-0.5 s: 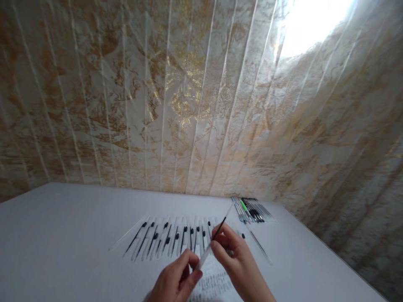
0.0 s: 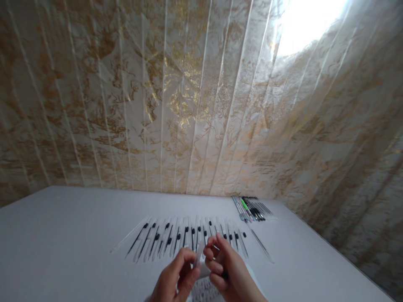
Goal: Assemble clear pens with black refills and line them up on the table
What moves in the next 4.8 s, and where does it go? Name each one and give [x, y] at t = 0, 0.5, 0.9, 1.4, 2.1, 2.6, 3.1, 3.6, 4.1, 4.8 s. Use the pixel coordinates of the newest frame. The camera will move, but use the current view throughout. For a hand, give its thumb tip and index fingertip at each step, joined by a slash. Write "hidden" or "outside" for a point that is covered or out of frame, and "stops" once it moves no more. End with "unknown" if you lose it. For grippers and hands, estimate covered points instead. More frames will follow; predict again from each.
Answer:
clear pen barrel: [198, 261] [210, 280] [193, 269] [183, 257] [195, 257] [201, 268] [200, 262] [199, 265] [200, 263] [210, 267]
black pen end plug: hidden hidden hidden [196, 255] [210, 253] hidden hidden hidden hidden [220, 259]
left hand: [197, 265]/[196, 271] [210, 291]/[217, 280] [199, 270]/[204, 270] [196, 256]/[200, 252] [199, 260]/[206, 259] [201, 268]/[205, 272] [200, 265]/[204, 270] [200, 266]/[206, 269] [200, 265]/[205, 267] [208, 273]/[203, 236]
right hand: [216, 233]/[208, 245] [224, 237]/[215, 246] [212, 247]/[200, 257] [200, 253]/[195, 258] [213, 255]/[210, 261] [209, 262]/[219, 281] [206, 256]/[217, 275] [206, 258]/[216, 273] [206, 257]/[215, 275] [196, 263]/[196, 266]

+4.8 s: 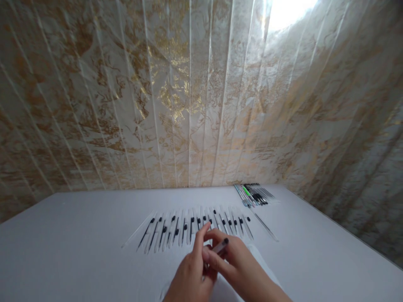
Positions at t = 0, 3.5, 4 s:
clear pen barrel: [216, 250] [270, 262] [264, 243]
black pen end plug: [225, 242] [290, 261] [293, 243]
right hand: [202, 248]/[203, 250] [250, 261]/[255, 268] [232, 246]/[234, 251]

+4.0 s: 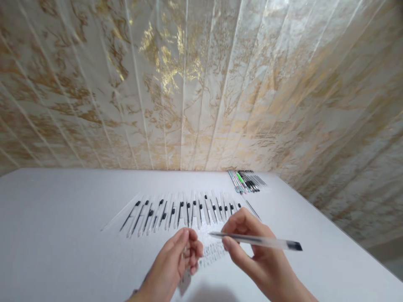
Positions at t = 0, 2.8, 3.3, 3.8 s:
right hand: [222, 241]/[224, 247] [239, 207]/[241, 204] [236, 214]/[238, 208] [236, 219]/[234, 218]

